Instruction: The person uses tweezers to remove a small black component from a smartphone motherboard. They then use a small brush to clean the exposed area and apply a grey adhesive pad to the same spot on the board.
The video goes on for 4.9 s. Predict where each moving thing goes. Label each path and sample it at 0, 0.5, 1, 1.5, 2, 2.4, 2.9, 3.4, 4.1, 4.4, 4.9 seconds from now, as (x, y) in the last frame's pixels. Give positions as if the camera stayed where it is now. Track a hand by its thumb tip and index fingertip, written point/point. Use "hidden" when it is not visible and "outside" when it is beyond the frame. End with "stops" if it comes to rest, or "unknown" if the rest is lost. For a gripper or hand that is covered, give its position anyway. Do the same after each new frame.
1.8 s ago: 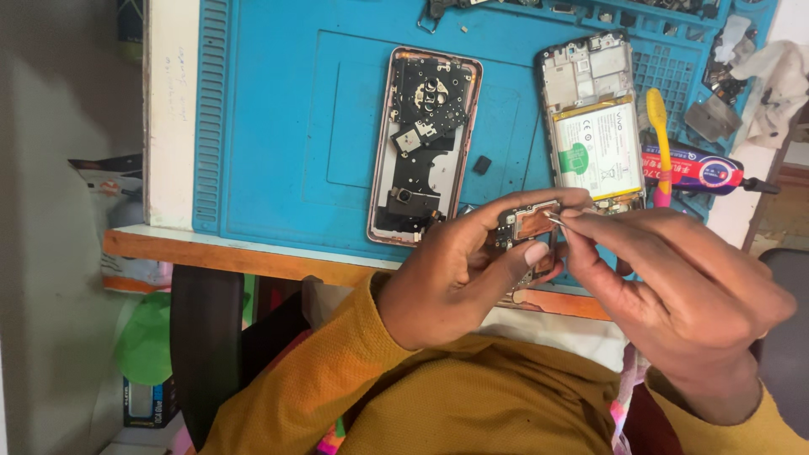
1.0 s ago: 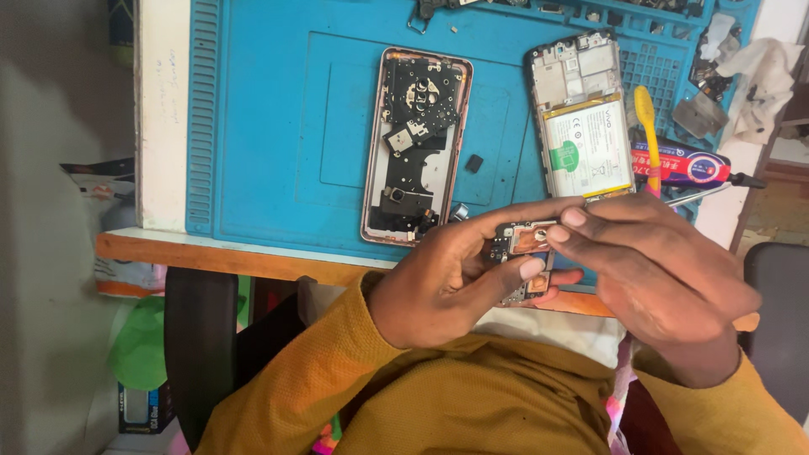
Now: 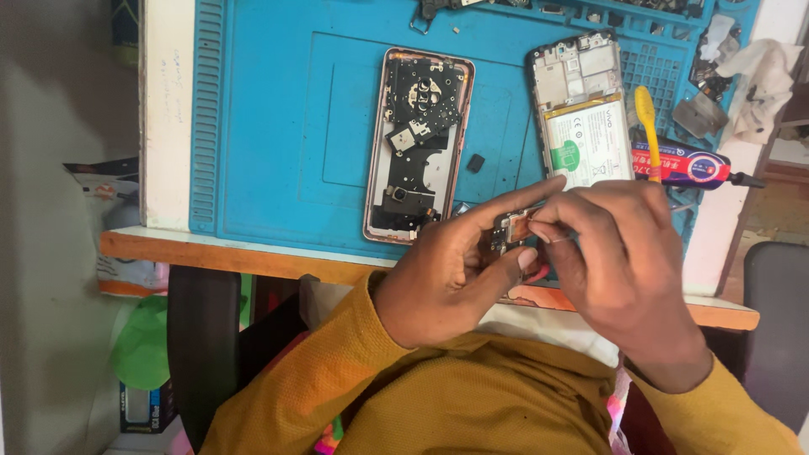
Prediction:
smartphone motherboard: (516, 240) (524, 249) (516, 242) (508, 235) (516, 222) (528, 245) (523, 238) (506, 232) (491, 202) (483, 189) (463, 215)
left hand: (527, 261)/(554, 180) (529, 264)/(558, 189) (526, 263)/(557, 177) (504, 248)/(544, 178) (527, 259)/(549, 162) (521, 250)/(538, 178) (533, 252)/(560, 185) (507, 255)/(528, 178) (484, 228)/(516, 158) (491, 218)/(512, 131) (419, 159)/(514, 143)
right hand: (546, 223)/(553, 210) (574, 242)/(560, 230) (523, 260)/(542, 218) (598, 210)/(592, 208) (556, 217)/(563, 191) (716, 161)/(723, 128) (577, 232)/(577, 200) (613, 214)/(589, 169) (724, 99)/(708, 75) (730, 103)/(729, 92) (735, 104)/(751, 94)

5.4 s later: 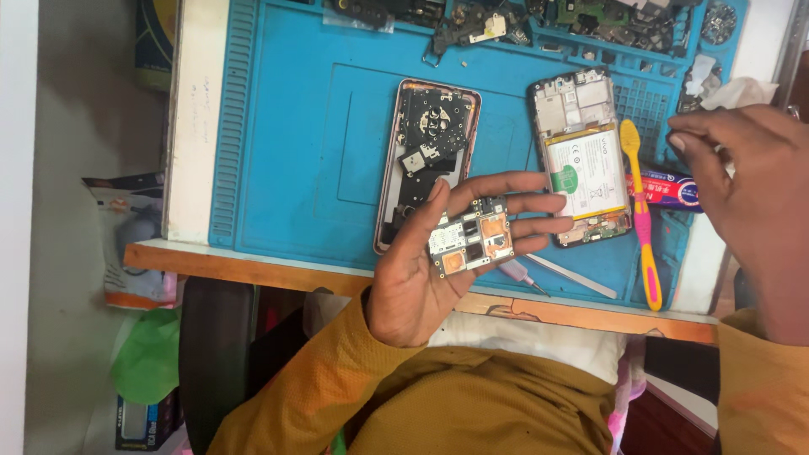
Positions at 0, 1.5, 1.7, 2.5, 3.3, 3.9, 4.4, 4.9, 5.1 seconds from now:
thin grey pad: hidden (510, 246) (529, 235) (519, 244) (521, 247) (513, 245) stops
left hand: (435, 173)/(537, 181) (462, 191)/(480, 216) (475, 207)/(484, 219) (486, 208)/(492, 217) (489, 210)/(528, 187) (491, 208)/(507, 227) (478, 206)/(502, 210) (479, 208)/(500, 221) (483, 212)/(503, 226)
right hand: (680, 145)/(682, 125) (533, 253)/(531, 227) (544, 246)/(542, 211) (539, 246)/(532, 236) (540, 248)/(534, 238) (534, 247)/(526, 242) (534, 243)/(523, 233) (528, 248)/(523, 244) (531, 248)/(524, 242)

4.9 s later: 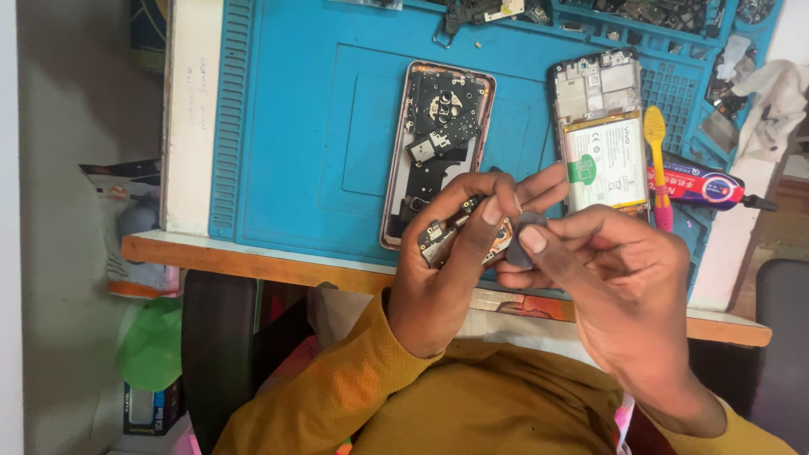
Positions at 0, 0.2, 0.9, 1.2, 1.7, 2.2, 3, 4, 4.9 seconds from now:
smartphone motherboard: (468, 233) (468, 236) (475, 236) (476, 236) (490, 259) (480, 251) (489, 251) (488, 257) (494, 257)
thin grey pad: (523, 241) (526, 243) (546, 230) (535, 228) hidden hidden hidden hidden hidden
clear plastic bottle: hidden hidden hidden hidden hidden hidden (717, 156) (705, 216) (757, 209)
left hand: (493, 203)/(514, 216) (497, 207)/(517, 222) (497, 203)/(533, 201) (493, 199)/(538, 188) (520, 235)/(553, 240) (457, 194)/(535, 199) (458, 176)/(561, 183) (459, 175)/(570, 167) (466, 178)/(570, 173)
right hand: (540, 244)/(535, 239) (543, 244)/(536, 237) (557, 230)/(547, 208) (549, 240)/(548, 217) (534, 259)/(556, 242) (541, 267)/(581, 229) (741, 159)/(722, 124) (718, 217)/(694, 176) (714, 214)/(696, 177)

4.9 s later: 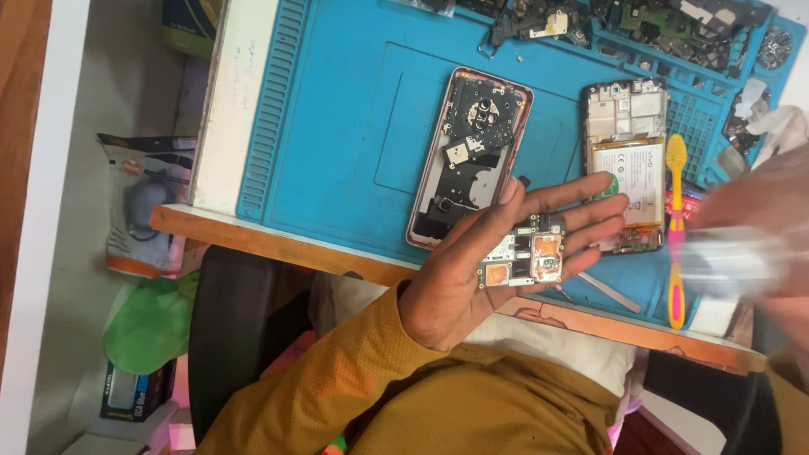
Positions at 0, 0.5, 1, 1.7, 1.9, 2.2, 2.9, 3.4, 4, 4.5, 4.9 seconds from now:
smartphone motherboard: (521, 254) (513, 248) (513, 249) (512, 244) (511, 243) (511, 238) (504, 242) stops
thin grey pad: hidden hidden hidden (569, 249) (558, 252) (543, 264) (537, 266) (541, 260) (543, 257) stops
left hand: (505, 174)/(598, 181) (500, 174)/(587, 185) (500, 174)/(585, 185) (499, 174)/(581, 188) (496, 173)/(579, 187) (499, 178)/(563, 205) (510, 191)/(540, 233) (502, 183)/(536, 224) (509, 188)/(558, 215) (516, 192)/(560, 224) (507, 188)/(563, 211)
right hand: (720, 236)/(701, 201) (529, 299)/(538, 249) (555, 285)/(556, 249) (587, 257)/(583, 228) (572, 253)/(563, 230) (568, 261)/(559, 243) (559, 262)/(558, 263) (560, 258)/(552, 245) (559, 256)/(552, 241) (555, 258)/(554, 248) (562, 257)/(550, 229)

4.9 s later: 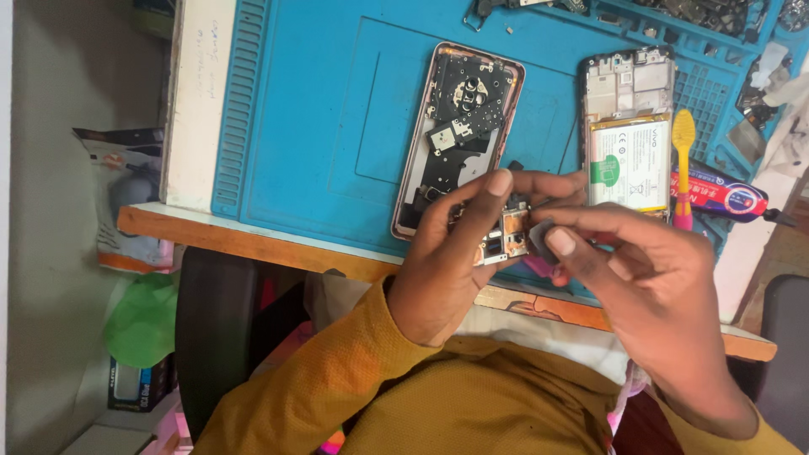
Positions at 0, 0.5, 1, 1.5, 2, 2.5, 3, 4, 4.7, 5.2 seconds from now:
smartphone motherboard: (496, 234) (500, 237) (496, 237) (496, 232) (500, 238) (504, 237) (502, 238) (471, 271) (465, 266) (473, 262)
thin grey pad: (544, 243) (520, 257) (515, 249) (518, 244) (541, 223) (532, 221) (551, 221) (490, 281) (483, 264) (483, 256)
left hand: (497, 175)/(561, 196) (497, 175)/(545, 220) (495, 180)/(542, 217) (501, 187)/(536, 199) (500, 180)/(560, 182) (508, 183)/(566, 182) (492, 168)/(570, 188) (451, 161)/(507, 222) (439, 178)/(547, 170) (457, 158)/(587, 166)
right hand: (561, 246)/(549, 215) (531, 270)/(537, 261) (526, 265)/(529, 250) (536, 268)/(529, 250) (570, 234)/(570, 211) (533, 246)/(540, 226) (581, 230)/(593, 181) (516, 297)/(500, 276) (517, 283)/(517, 250) (516, 260)/(508, 233)

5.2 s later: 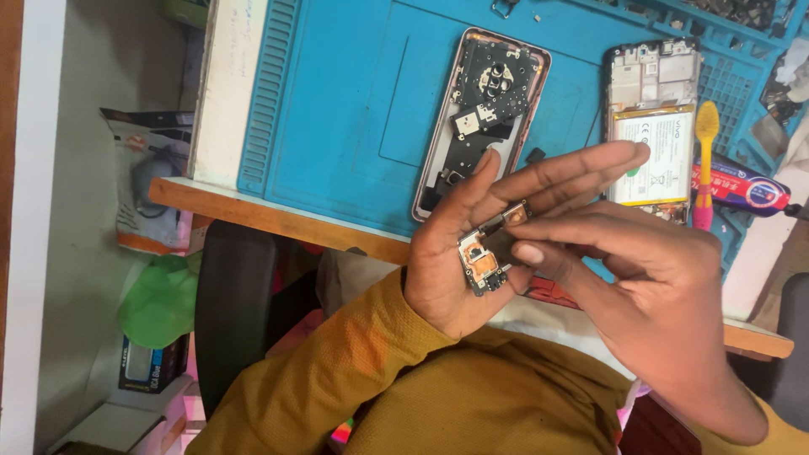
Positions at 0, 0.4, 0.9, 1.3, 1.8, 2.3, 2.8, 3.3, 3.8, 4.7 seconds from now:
smartphone motherboard: (492, 249) (490, 251) (487, 253) (491, 259) (490, 254) (493, 257) (493, 259) (492, 261) stops
thin grey pad: (501, 245) (493, 239) (480, 239) (488, 241) (524, 244) (505, 252) (501, 248) (500, 248) (493, 245) (482, 243)
left hand: (480, 144)/(607, 156) (474, 143)/(598, 152) (477, 143)/(599, 149) (454, 139)/(603, 156) (445, 141)/(589, 152) (453, 141)/(598, 149) (456, 143)/(593, 144) (455, 141)/(601, 138) (457, 142)/(598, 142) (426, 149)/(587, 149)
right hand: (533, 250)/(526, 222) (519, 242)/(520, 210) (512, 248)/(511, 223) (509, 262)/(517, 233) (550, 252)/(545, 229) (532, 251)/(529, 230) (522, 245)/(521, 222) (519, 247)/(518, 221) (515, 251)/(518, 226) (515, 246)/(511, 227)

